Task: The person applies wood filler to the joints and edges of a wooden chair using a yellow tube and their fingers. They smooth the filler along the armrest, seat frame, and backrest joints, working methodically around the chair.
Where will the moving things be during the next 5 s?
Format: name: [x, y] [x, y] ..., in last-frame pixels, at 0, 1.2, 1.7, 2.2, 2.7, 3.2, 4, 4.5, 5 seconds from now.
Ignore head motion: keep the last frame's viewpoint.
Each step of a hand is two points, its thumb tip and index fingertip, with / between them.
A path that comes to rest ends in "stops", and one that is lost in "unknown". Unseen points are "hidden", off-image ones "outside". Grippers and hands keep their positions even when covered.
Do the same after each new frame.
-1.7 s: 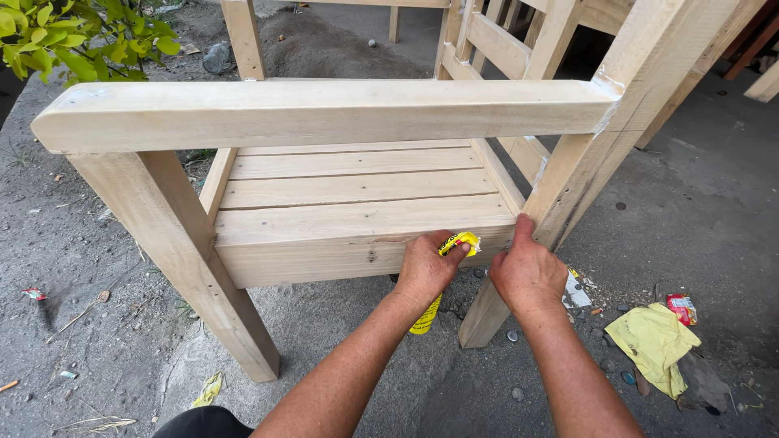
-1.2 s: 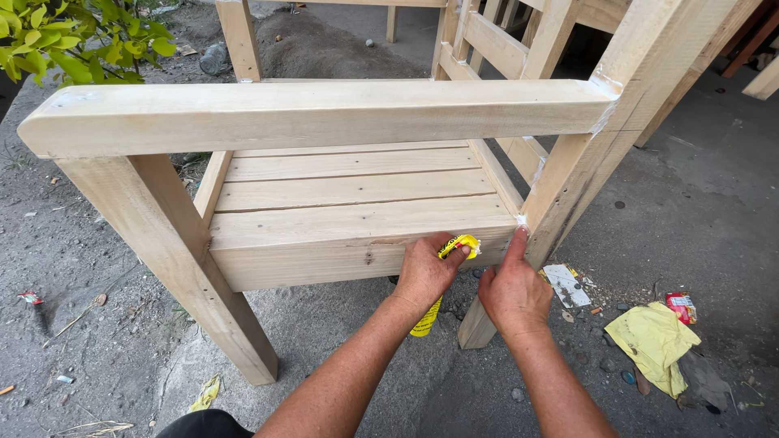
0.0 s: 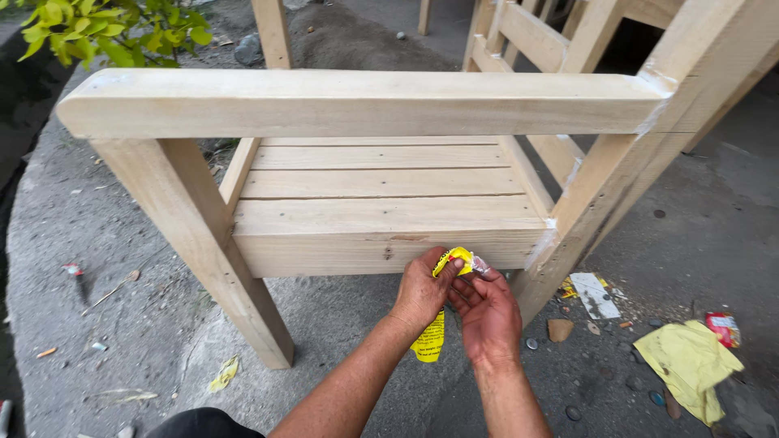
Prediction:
yellow wood filler tube: [446, 260] [285, 288] [252, 291] [241, 298] [235, 299] [233, 298] [228, 296] [226, 295] [232, 295]
left hand: [462, 262]/[456, 267] [292, 285]/[291, 286] [255, 289]/[253, 289] [245, 295]/[246, 298] [240, 295]/[242, 297] [238, 295]/[241, 295] [233, 292]/[237, 293] [231, 292]/[234, 292] [238, 292]/[240, 290]
right hand: [482, 282]/[479, 266] [308, 295]/[303, 285] [275, 285]/[271, 280] [259, 278]/[256, 265] [250, 282]/[244, 268] [258, 278]/[252, 266] [256, 283]/[247, 272] [250, 278]/[244, 267] [265, 289]/[259, 283]

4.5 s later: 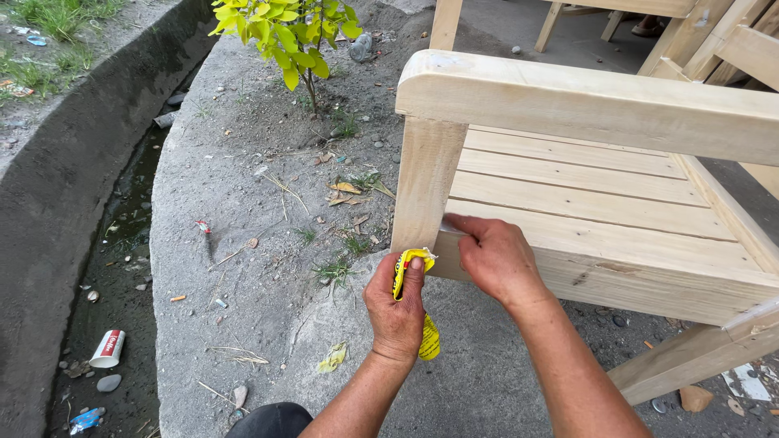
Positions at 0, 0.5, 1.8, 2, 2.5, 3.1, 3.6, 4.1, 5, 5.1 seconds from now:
left hand: [419, 259]/[420, 262] [434, 264]/[432, 261] [412, 259]/[407, 260] [408, 260]/[404, 261] [415, 260]/[410, 260] [410, 261]/[405, 258] [403, 258]/[400, 260] [403, 261]/[401, 260] [404, 263]/[400, 264] [409, 266]/[407, 267]
right hand: [464, 237]/[445, 214] [472, 270]/[458, 255] [445, 272]/[435, 239] [438, 276]/[429, 237] [444, 285]/[429, 242] [434, 282]/[427, 230] [436, 265]/[430, 231] [411, 273]/[414, 235] [418, 282]/[414, 253] [415, 285]/[410, 262]

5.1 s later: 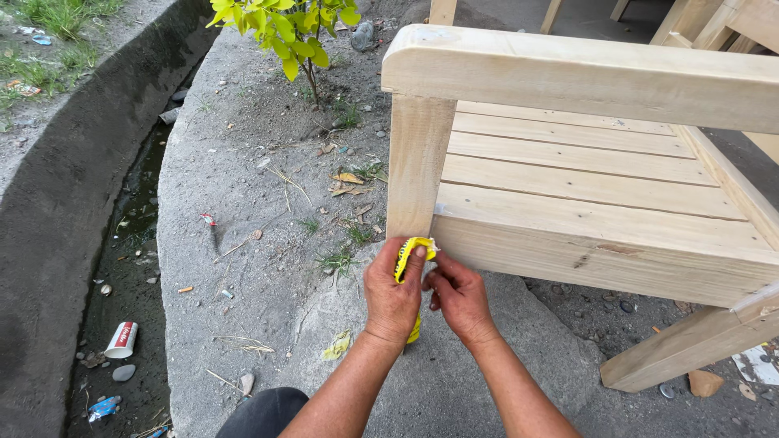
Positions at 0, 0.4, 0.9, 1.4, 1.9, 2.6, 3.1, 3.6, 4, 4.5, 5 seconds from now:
yellow wood filler tube: [405, 252] [410, 254] [416, 253] [409, 255] [404, 256] [403, 256] [402, 257] [414, 265] stops
right hand: [430, 269]/[423, 244] [461, 270]/[449, 253] [456, 269]/[444, 249] [449, 269]/[440, 239] [437, 281]/[424, 248] [428, 283]/[419, 251] [415, 279]/[415, 240] [442, 271]/[430, 256] [451, 269]/[437, 257] [450, 262]/[439, 256] [446, 264]/[439, 261]

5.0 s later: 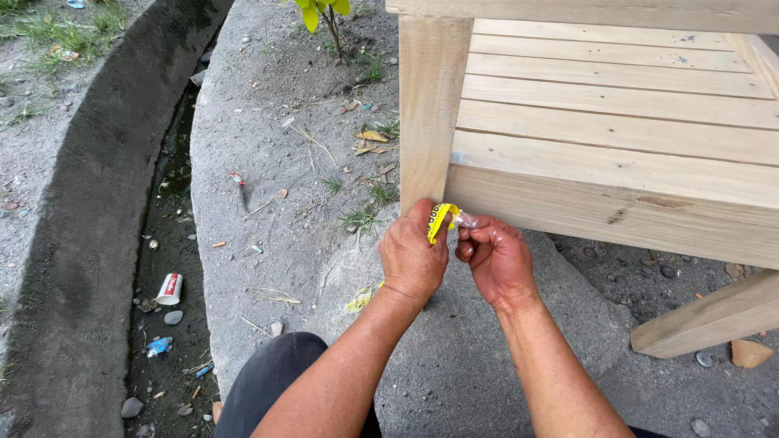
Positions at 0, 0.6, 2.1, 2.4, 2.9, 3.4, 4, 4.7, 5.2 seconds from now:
yellow wood filler tube: [438, 218] [417, 215] [408, 211] [411, 213] [413, 212] [409, 212] [409, 214] [410, 211] [401, 212]
left hand: [447, 216]/[435, 215] [430, 208]/[416, 214] [424, 201]/[413, 201] [427, 203]/[416, 200] [429, 199]/[419, 196] [423, 201]/[414, 200] [424, 203]/[415, 202] [424, 201]/[415, 200] [414, 204]/[404, 206]
right hand: [470, 218]/[462, 214] [447, 233]/[439, 184] [434, 224]/[439, 160] [436, 238]/[435, 184] [447, 243]/[438, 207] [441, 247]/[431, 204] [438, 251]/[432, 202] [440, 246]/[434, 207] [437, 225]/[439, 219]

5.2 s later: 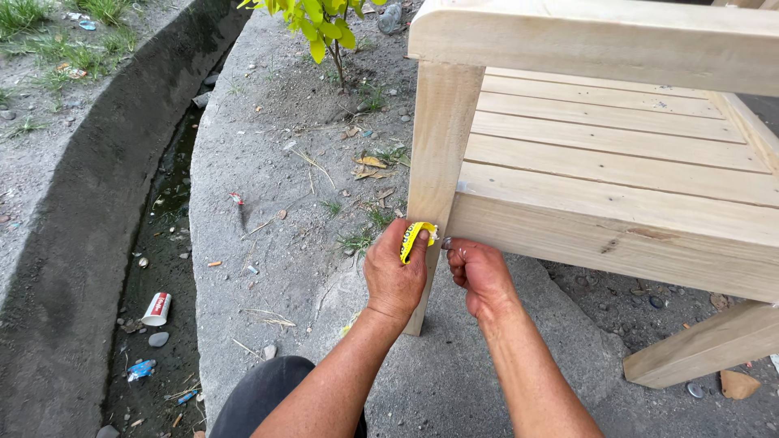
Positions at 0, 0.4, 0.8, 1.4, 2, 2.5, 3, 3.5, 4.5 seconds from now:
yellow wood filler tube: [413, 236] [415, 238] [417, 235] [423, 228] [410, 215] [408, 208] [414, 194] [430, 180] [427, 111]
left hand: [424, 229]/[415, 230] [428, 229]/[421, 227] [430, 225]/[424, 218] [436, 218]/[430, 216] [424, 202]/[418, 208] [423, 197]/[418, 202] [434, 180]/[430, 183] [455, 163]/[450, 175] [455, 87]/[454, 110]
right hand: [444, 249]/[446, 243] [454, 220]/[450, 215] [469, 199]/[456, 183] [461, 222]/[448, 183] [469, 224]/[457, 182] [475, 224]/[469, 183] [495, 204]/[481, 163] [505, 221]/[490, 185] [527, 126]/[542, 18]

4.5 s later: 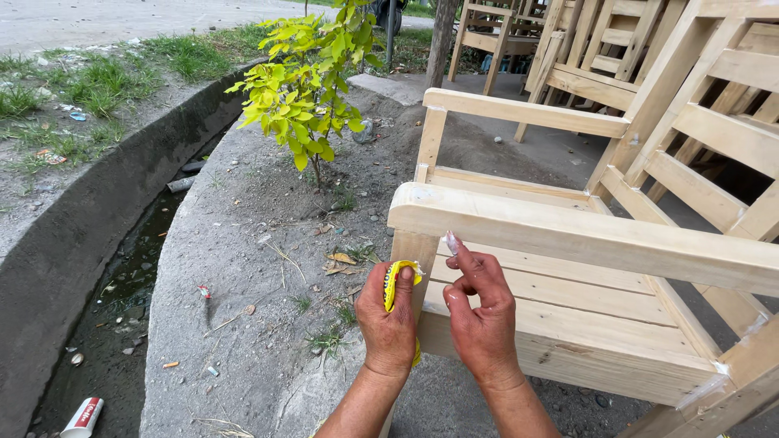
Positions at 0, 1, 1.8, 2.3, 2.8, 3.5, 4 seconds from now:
yellow wood filler tube: [393, 279] [390, 278] [382, 277] [368, 275] [366, 274] stops
left hand: [409, 269]/[409, 277] [404, 266]/[405, 272] [395, 265]/[399, 269] [381, 264]/[385, 267] [377, 264]/[381, 266] stops
right hand: [450, 289]/[453, 239] [439, 285]/[431, 232] [435, 280]/[419, 229] [425, 273]/[407, 225] [415, 272]/[394, 222] [426, 277]/[412, 232] [418, 277]/[405, 228]

